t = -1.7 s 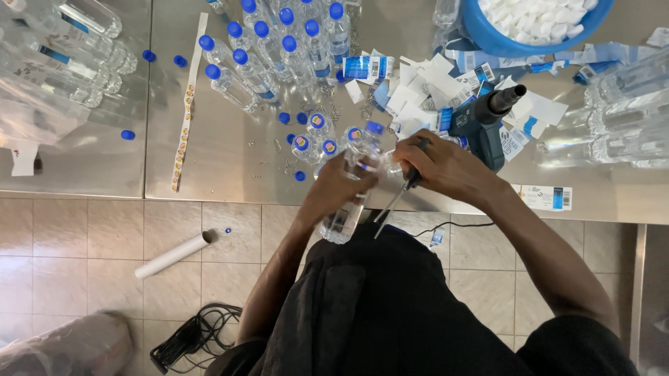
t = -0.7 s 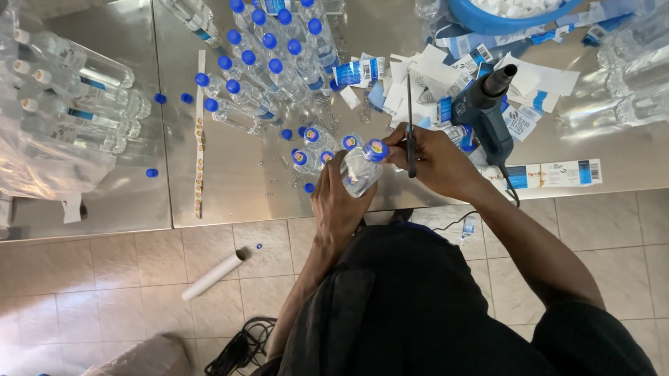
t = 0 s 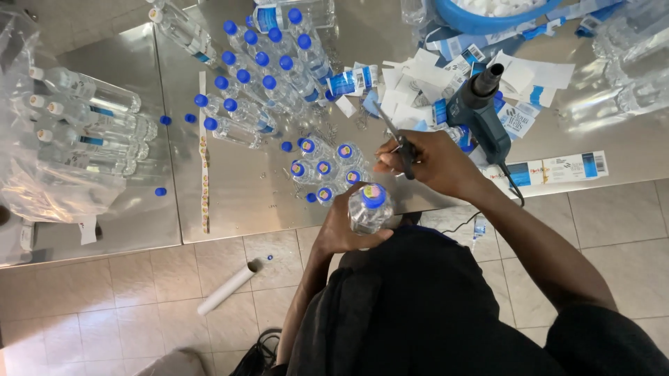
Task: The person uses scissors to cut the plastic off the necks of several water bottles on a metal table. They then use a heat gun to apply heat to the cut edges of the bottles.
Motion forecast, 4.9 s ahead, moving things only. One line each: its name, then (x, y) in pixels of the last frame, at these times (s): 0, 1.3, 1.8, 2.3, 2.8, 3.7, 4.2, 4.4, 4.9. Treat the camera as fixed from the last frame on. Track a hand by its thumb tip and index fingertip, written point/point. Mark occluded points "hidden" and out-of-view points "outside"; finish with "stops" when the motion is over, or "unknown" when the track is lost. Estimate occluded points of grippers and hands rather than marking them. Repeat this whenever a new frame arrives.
black-handled scissors: (398, 142) (419, 172) (400, 170) (389, 103) (426, 166) (492, 188) (488, 188) (478, 189) (402, 169)
clear water bottle with stickered blue cap: (370, 208) (379, 204) (378, 232) (373, 222) (358, 211) (369, 197) (369, 197) hidden hidden
clear water bottle with stickered blue cap: hidden (420, 144) (420, 144) (420, 144) (420, 144) (421, 145) (413, 150) (389, 173) (351, 205)
left hand: (390, 238)/(382, 194) (395, 226)/(381, 186) (389, 264)/(398, 217) (399, 241)/(378, 200) (380, 210)/(353, 196) (435, 158)/(425, 129) (431, 168)/(409, 136) (417, 182)/(393, 150) (375, 204)/(366, 175)
right hand: (384, 160)/(384, 152) (405, 175)/(394, 173) (387, 185)/(381, 178) (382, 119)/(384, 103) (417, 183)/(417, 172) (470, 199)/(480, 197) (462, 211)/(478, 199) (459, 223)/(480, 188) (389, 205)/(383, 186)

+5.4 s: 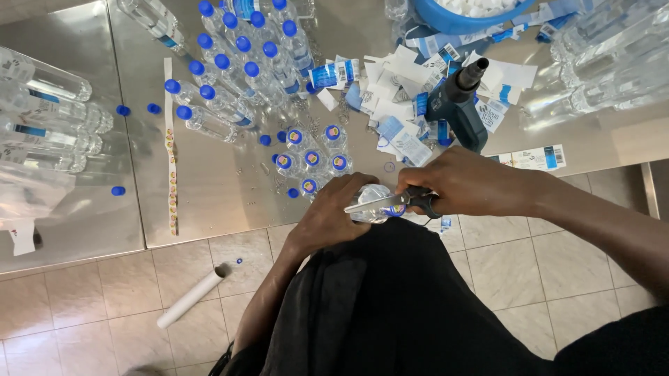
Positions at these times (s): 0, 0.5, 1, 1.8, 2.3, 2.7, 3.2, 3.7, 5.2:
black-handled scissors: (397, 201) (415, 177) (407, 181) (397, 173) (394, 163) (389, 189) (406, 170) (380, 148) (359, 192)
clear water bottle with stickered blue cap: (375, 204) (353, 186) (351, 180) (351, 180) (359, 186) (367, 193) (373, 200) (354, 234) (341, 241)
left hand: (368, 223)/(379, 180) (362, 210)/(360, 164) (359, 196)/(351, 158) (353, 205)/(359, 166) (350, 213)/(367, 169) (358, 215)/(376, 177) (362, 227)/(383, 192) (339, 276)/(379, 240) (323, 267)/(367, 239)
right hand: (416, 207)/(389, 184) (417, 194)/(419, 169) (409, 204)/(425, 183) (405, 193)/(404, 162) (392, 183)/(384, 175) (398, 203)/(381, 186) (396, 190)/(396, 190) (367, 170)/(368, 167) (355, 211)/(357, 211)

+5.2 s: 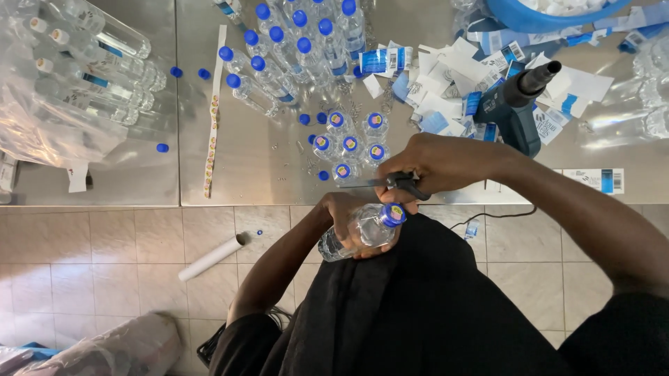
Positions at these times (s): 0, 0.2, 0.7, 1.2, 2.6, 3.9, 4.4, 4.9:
black-handled scissors: (389, 184) (368, 212) (437, 87) (419, 147) (482, 115) (422, 197) (350, 211) (351, 199)
clear water bottle with stickered blue cap: (362, 230) (364, 239) (370, 194) (385, 168) (362, 183) (332, 183) stops
left hand: (340, 252)/(387, 232) (350, 255)/(383, 226) (392, 205)/(382, 158) (393, 193)/(378, 159) (378, 195)/(393, 161) (352, 186)/(325, 168) (366, 213)/(377, 210) (376, 199)/(388, 203)
right hand: (382, 202)/(384, 202) (388, 217)/(396, 212) (441, 91)/(442, 93) (431, 144)/(406, 130) (445, 112)/(451, 110) (406, 222)/(410, 198) (371, 243)/(366, 222) (394, 250)/(410, 207)

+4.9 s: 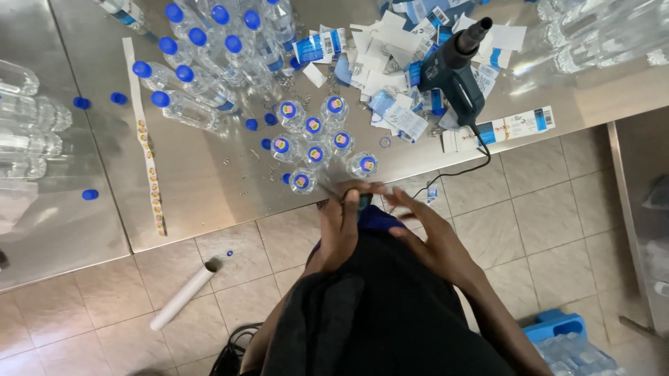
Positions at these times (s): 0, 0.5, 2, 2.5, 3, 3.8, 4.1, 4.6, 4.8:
black-handled scissors: (347, 196) (398, 121) (362, 123) (362, 123) (362, 123) (362, 123) (362, 123) hidden hidden
Bosch heat gun: (454, 71) (454, 71) (395, 243) (268, 281) (268, 341) (270, 252) (264, 241) (259, 226) (232, 223)
left hand: (367, 189)/(379, 190) (396, 196)/(402, 183) (318, 198)/(288, 178) (304, 196)/(286, 179) (210, 191)/(240, 175) (314, 200)/(285, 182) (313, 199)/(283, 180) (314, 195)/(289, 179) (314, 194)/(289, 179)
right hand: (392, 235)/(398, 189) (400, 134)/(398, 120) (474, 287)/(433, 228) (345, 296)/(333, 251) (368, 366)/(347, 288) (347, 263)/(335, 235) (340, 250)/(335, 222) (336, 233)/(329, 208) (315, 230)/(310, 203)

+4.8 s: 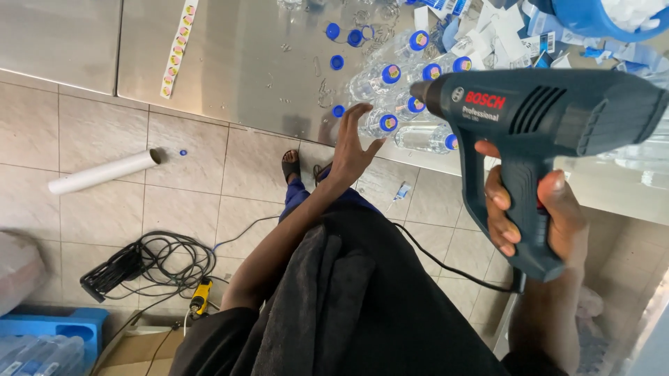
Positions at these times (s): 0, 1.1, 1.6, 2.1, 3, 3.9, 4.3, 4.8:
Bosch heat gun: (533, 123) (545, 44) (570, 77) (548, 115) (509, 91) (519, 95) (649, 109) (538, 160)
left hand: (383, 138)/(372, 108) (385, 137)/(365, 90) (382, 136)/(366, 89) (383, 136)/(365, 88) (384, 137)/(364, 90) (383, 138)/(361, 90) (383, 138)/(359, 90) (385, 135)/(374, 101)
right hand: (557, 178)/(479, 146) (577, 80)/(493, 71) (588, 122)/(504, 108) (559, 178)/(484, 151) (522, 144)/(456, 120) (526, 148)/(458, 119) (629, 171)/(556, 117) (492, 168)/(524, 164)

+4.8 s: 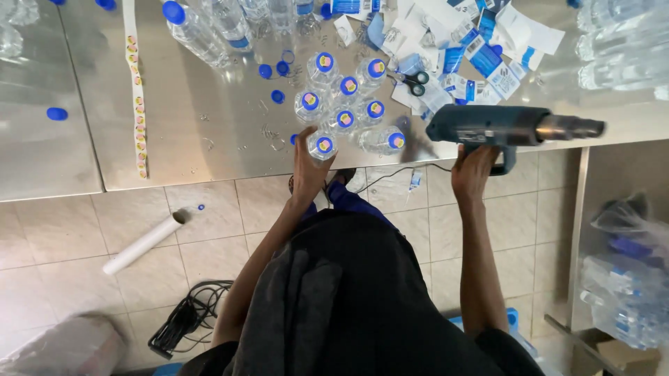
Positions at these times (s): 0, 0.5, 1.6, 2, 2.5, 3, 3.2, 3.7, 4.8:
Bosch heat gun: (497, 128) (435, 98) stops
clear water bottle with stickered blue cap: (321, 145) (305, 166) (281, 228) (231, 241) (257, 216) (283, 204) (287, 197) (283, 191) (293, 187)
left hand: (337, 153)/(314, 126) (333, 169)/(298, 153) (289, 254)/(290, 204) (254, 259)/(257, 204) (275, 240)/(275, 188) (293, 230)/(284, 183) (297, 225)/(289, 180) (295, 220)/(279, 174) (308, 215)/(289, 172)
right hand: (462, 146)/(491, 133) (434, 120)/(435, 126) (319, 225)/(304, 209) (276, 233)/(268, 220) (305, 209)/(294, 197) (332, 195)/(320, 182) (332, 182)/(325, 175) (327, 179)/(321, 169) (335, 167)/(325, 156)

